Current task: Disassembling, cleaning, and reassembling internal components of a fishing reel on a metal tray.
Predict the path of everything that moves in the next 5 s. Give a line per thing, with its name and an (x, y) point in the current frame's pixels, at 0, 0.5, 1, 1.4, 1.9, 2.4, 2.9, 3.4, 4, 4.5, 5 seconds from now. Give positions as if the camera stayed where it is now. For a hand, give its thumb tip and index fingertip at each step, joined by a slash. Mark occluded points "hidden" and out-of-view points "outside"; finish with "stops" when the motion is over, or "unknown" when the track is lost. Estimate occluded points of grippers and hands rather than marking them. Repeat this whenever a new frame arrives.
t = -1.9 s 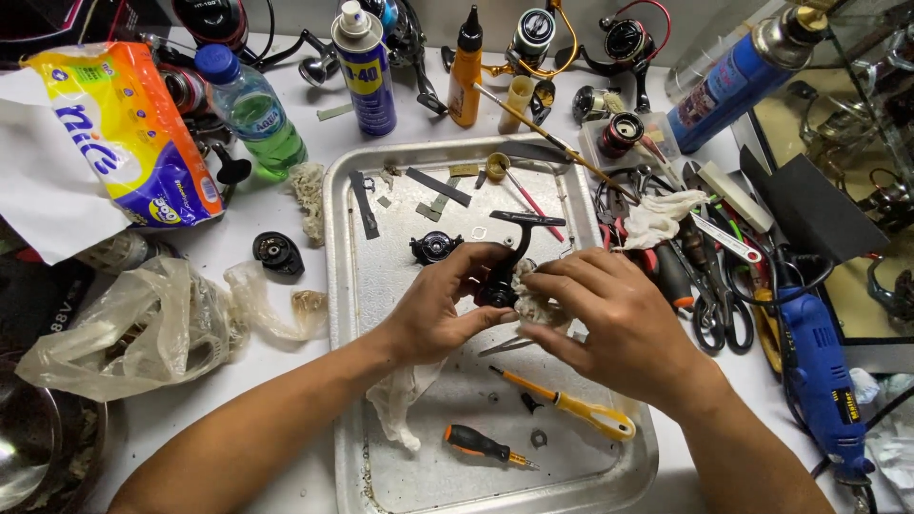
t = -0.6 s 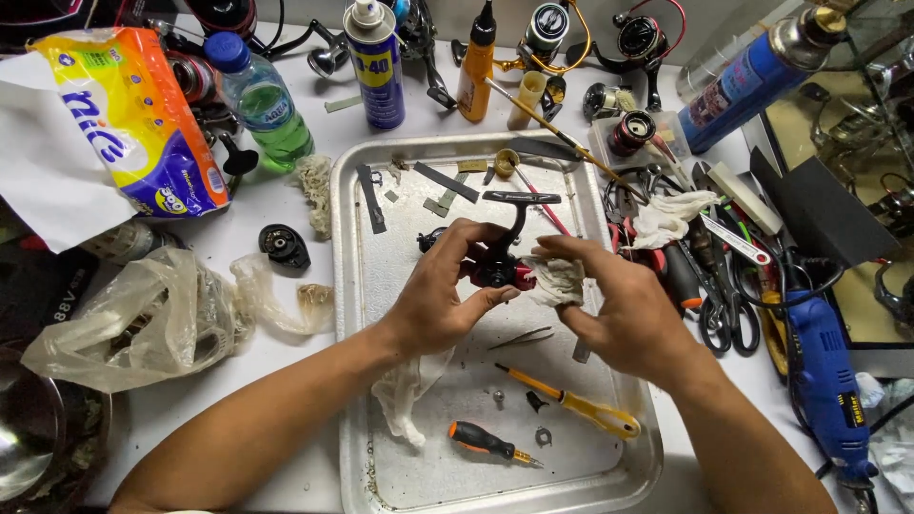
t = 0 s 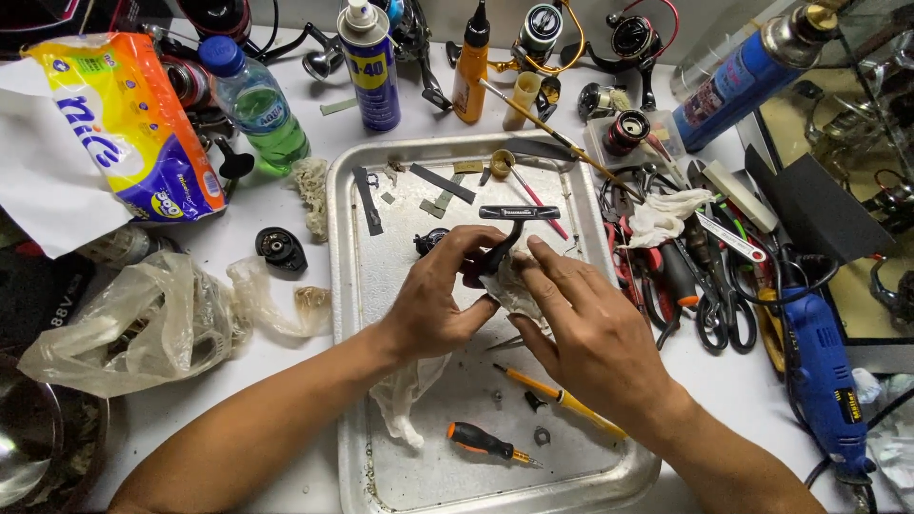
black and red fishing reel body: (490, 263) (497, 279) (492, 277) (495, 273) (499, 267) (482, 277) (481, 271) (479, 272) (485, 278) (487, 276) (498, 285)
crumpled white cleaning tissue: (511, 287) (542, 280) (539, 283) (520, 296) (516, 293) (507, 296) (494, 313) (499, 292) (504, 323) (494, 318) (507, 308)
left hand: (498, 292)/(502, 237) (510, 303)/(513, 259) (508, 303)/(507, 253) (503, 303)/(498, 249) (504, 306)/(504, 245) (517, 300)/(514, 264) (495, 278)/(503, 264) (486, 275)/(493, 267) (496, 282)/(503, 274) (492, 282)/(497, 274) (497, 293)/(501, 282)
right hand: (517, 313)/(515, 266) (545, 283)/(551, 268) (567, 289)/(554, 265) (524, 348)/(533, 328) (526, 323)/(527, 268) (506, 317)/(505, 270) (508, 306)/(511, 278) (506, 312)/(511, 288) (513, 298)/(521, 288) (497, 315)/(505, 289) (501, 312)/(518, 301)

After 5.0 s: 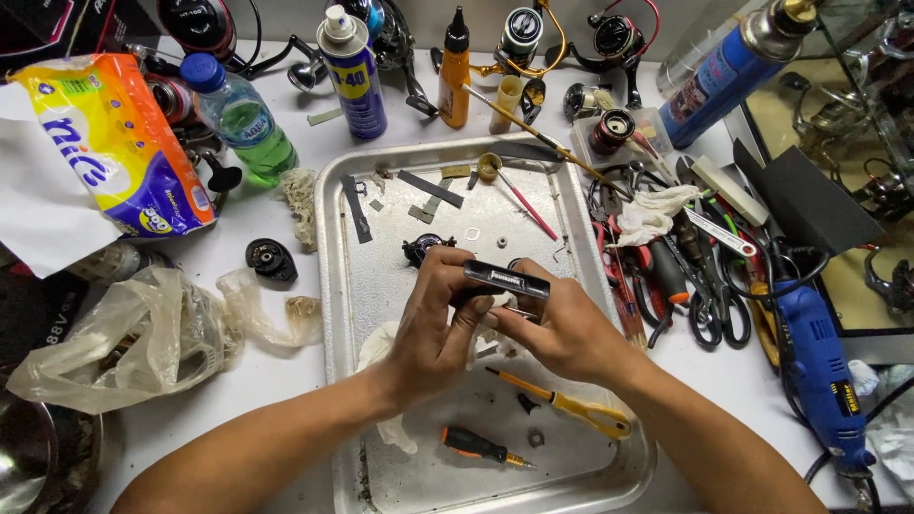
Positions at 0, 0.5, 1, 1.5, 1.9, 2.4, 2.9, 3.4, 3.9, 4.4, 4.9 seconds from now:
black and red fishing reel body: (483, 288) (479, 276) (486, 301) (485, 294) (487, 301) (468, 279) (482, 283) (468, 277) (465, 279) (464, 283) (472, 297)
crumpled white cleaning tissue: (494, 311) (484, 311) (536, 311) (525, 296) (511, 308) (494, 321) (530, 305) (536, 274) (503, 291) (518, 322) (539, 328)
left hand: (481, 297)/(486, 286) (478, 281)/(484, 275) (476, 294)/(484, 288) (480, 288)/(489, 281) (495, 307)/(500, 298) (448, 243)/(461, 250) (470, 258)/(477, 245) (452, 248)/(469, 239) (457, 250)/(471, 252) (455, 253)/(474, 244) (480, 282)/(506, 279)
right hand: (488, 315)/(505, 304) (483, 311)/(500, 302) (537, 275)/(520, 309) (519, 308)/(503, 294) (489, 338)/(511, 324) (506, 305)/(501, 314) (501, 295)/(501, 261) (530, 266)/(532, 238) (496, 301)/(490, 279) (499, 299)/(493, 286) (500, 303)/(499, 299)

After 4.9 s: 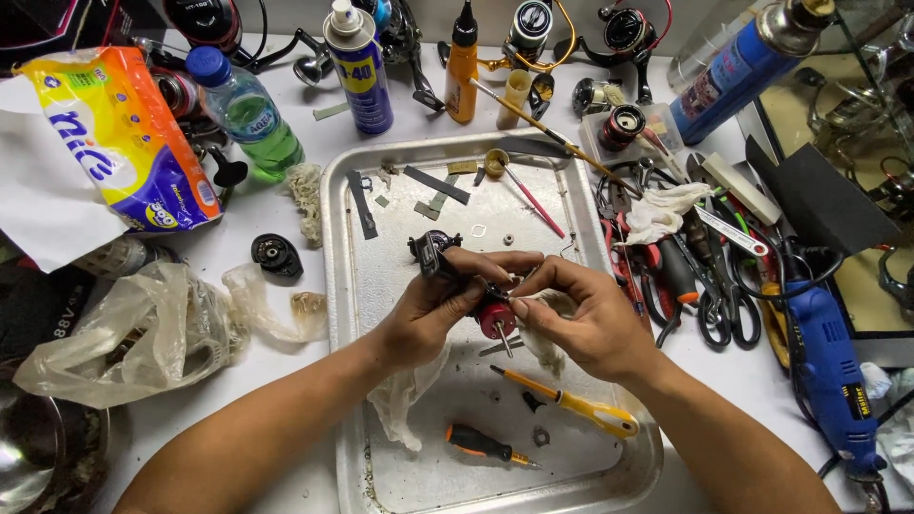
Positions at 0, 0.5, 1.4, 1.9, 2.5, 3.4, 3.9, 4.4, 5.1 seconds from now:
black and red fishing reel body: (477, 294) (472, 282) (473, 281) (474, 282) (473, 267) (479, 270) stops
crumpled white cleaning tissue: (544, 326) (530, 334) (507, 297) (504, 270) (526, 285) (515, 269) (524, 274) (513, 270) (513, 293)
left hand: (485, 278)/(512, 276) (462, 253)/(483, 252) (464, 243)/(481, 253) (467, 242)/(478, 254) (457, 231)/(474, 233) (492, 282)/(489, 214) (481, 272)/(497, 214) (479, 264)/(494, 219) (492, 286)/(494, 222)
right hand: (505, 300)/(504, 296) (500, 317)/(503, 307) (504, 300)/(494, 297) (498, 293)/(495, 278) (513, 287)/(512, 270) (522, 269)/(511, 261) (527, 260)/(517, 259) (513, 276)/(503, 272) (518, 285)/(503, 279)

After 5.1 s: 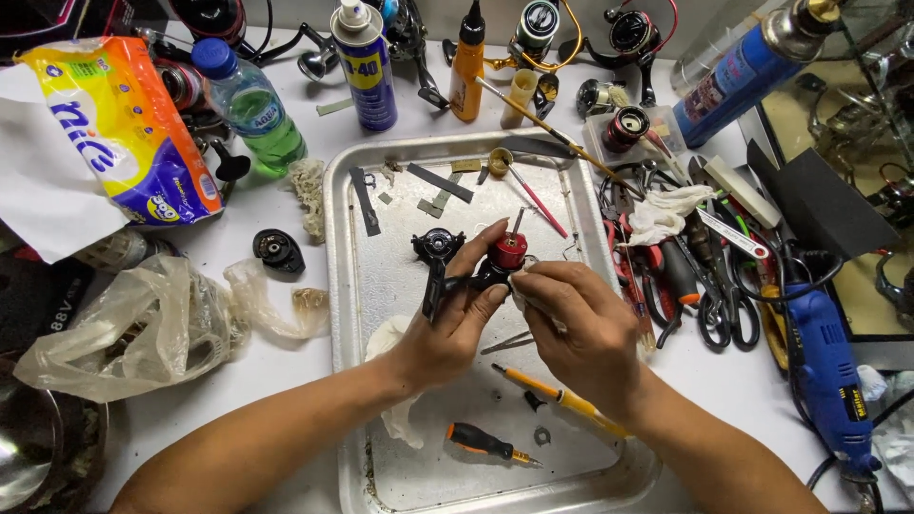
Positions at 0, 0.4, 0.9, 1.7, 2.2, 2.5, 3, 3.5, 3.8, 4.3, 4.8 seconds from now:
black and red fishing reel body: (490, 274) (494, 268) (488, 265) (484, 257) (487, 268) (487, 262) (481, 273) (481, 265) (476, 268) (483, 317) (479, 325)
crumpled white cleaning tissue: (520, 294) (544, 279) (508, 301) (516, 303) (508, 303) (514, 308) (531, 284) (511, 315) (531, 330) (533, 297) (515, 309)
left hand: (499, 287)/(502, 222) (475, 257)/(490, 208) (488, 267)/(504, 215) (455, 251)/(480, 202) (477, 271)/(499, 212) (446, 245)/(487, 205) (446, 230)/(488, 206) (453, 238)/(484, 206) (446, 232)/(484, 201) (452, 258)/(518, 242) (452, 291)/(519, 222)
right hand: (525, 286)/(511, 280) (533, 273)/(526, 254) (508, 303)/(488, 298) (525, 289)/(504, 286) (526, 296)/(493, 294) (534, 297)/(500, 292) (526, 285)/(523, 263) (523, 307)/(496, 297) (514, 317)/(514, 310) (528, 289)/(541, 272) (480, 328)/(477, 280)

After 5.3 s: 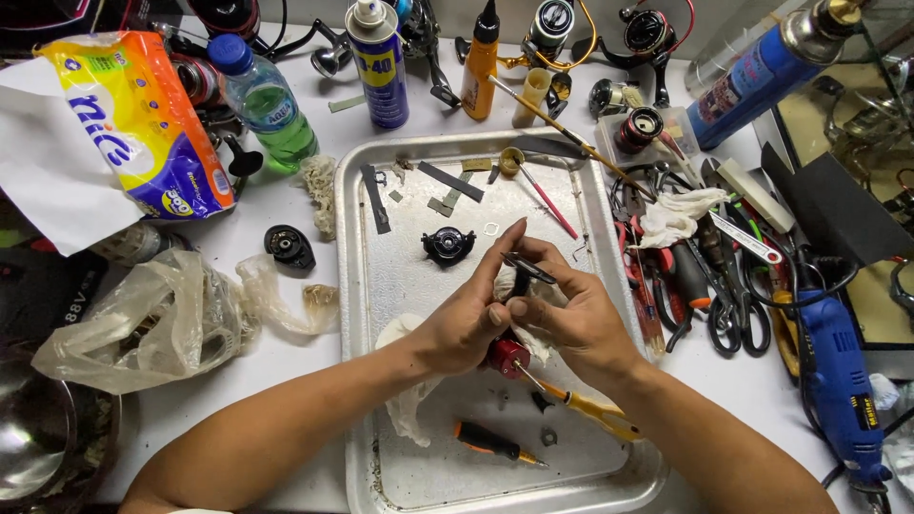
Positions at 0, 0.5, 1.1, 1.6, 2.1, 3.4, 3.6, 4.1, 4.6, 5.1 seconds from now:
black and red fishing reel body: (506, 328) (489, 328) (482, 309) (511, 347) (512, 350) (508, 326) (501, 325) (521, 343) (512, 351) (513, 307)
crumpled white cleaning tissue: (537, 304) (523, 318) (559, 260) (547, 288) (560, 283) (569, 278) (641, 237) (571, 293) (545, 311) (629, 267)
left hand: (501, 321)/(525, 225) (471, 276)/(522, 224) (451, 247)/(507, 218) (511, 297)/(536, 285) (520, 294)/(542, 307) (504, 262)/(530, 310) (504, 268)/(530, 303) (542, 320)/(547, 314) (532, 330)/(529, 330) (539, 311)/(539, 315)
right hand: (499, 307)/(502, 300) (509, 300)/(491, 307) (549, 263)/(541, 232) (515, 290)/(542, 261) (531, 278)/(547, 281) (554, 266)/(548, 248) (649, 206)/(626, 205) (557, 285)/(539, 253) (553, 282)/(548, 282) (608, 232)/(605, 225)

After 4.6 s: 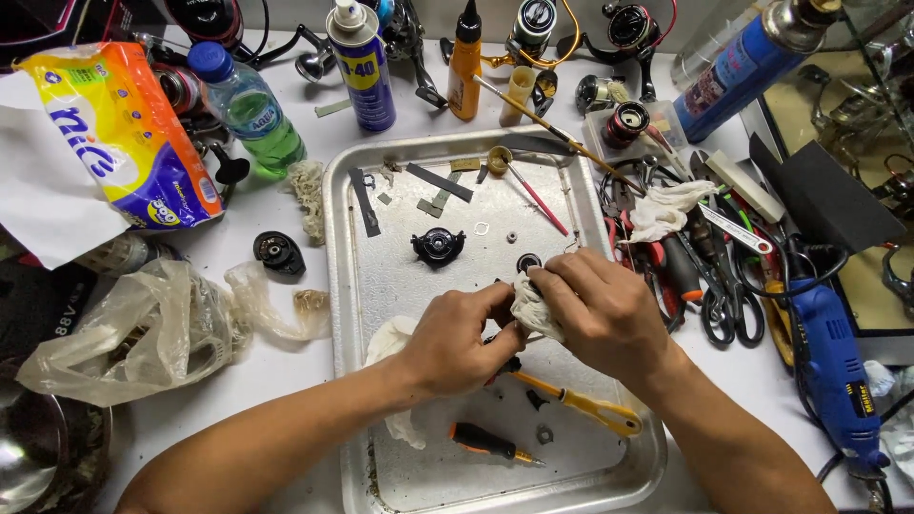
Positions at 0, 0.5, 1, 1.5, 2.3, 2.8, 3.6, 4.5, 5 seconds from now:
black and red fishing reel body: (503, 350) (501, 305) (495, 295) (488, 286) (502, 291) (509, 302) (507, 292) (519, 310) (496, 281)
crumpled white cleaning tissue: (533, 308) (615, 261) (552, 289) (509, 298) (530, 295) (549, 317) (551, 272) (583, 269) (519, 286)
left hand: (522, 328)/(520, 328) (526, 308)/(527, 312) (510, 297)/(509, 289) (496, 286)/(498, 288) (508, 296)/(499, 295) (516, 303)/(502, 300) (513, 298)/(500, 298) (521, 316)/(511, 314) (500, 290)/(491, 297)
right hand: (539, 279)/(535, 279) (592, 227)/(589, 220) (555, 281)/(528, 246) (526, 302)/(507, 285) (530, 307)/(528, 299) (539, 328)/(525, 277) (545, 283)/(539, 275) (589, 266)/(576, 253) (515, 314)/(501, 294)

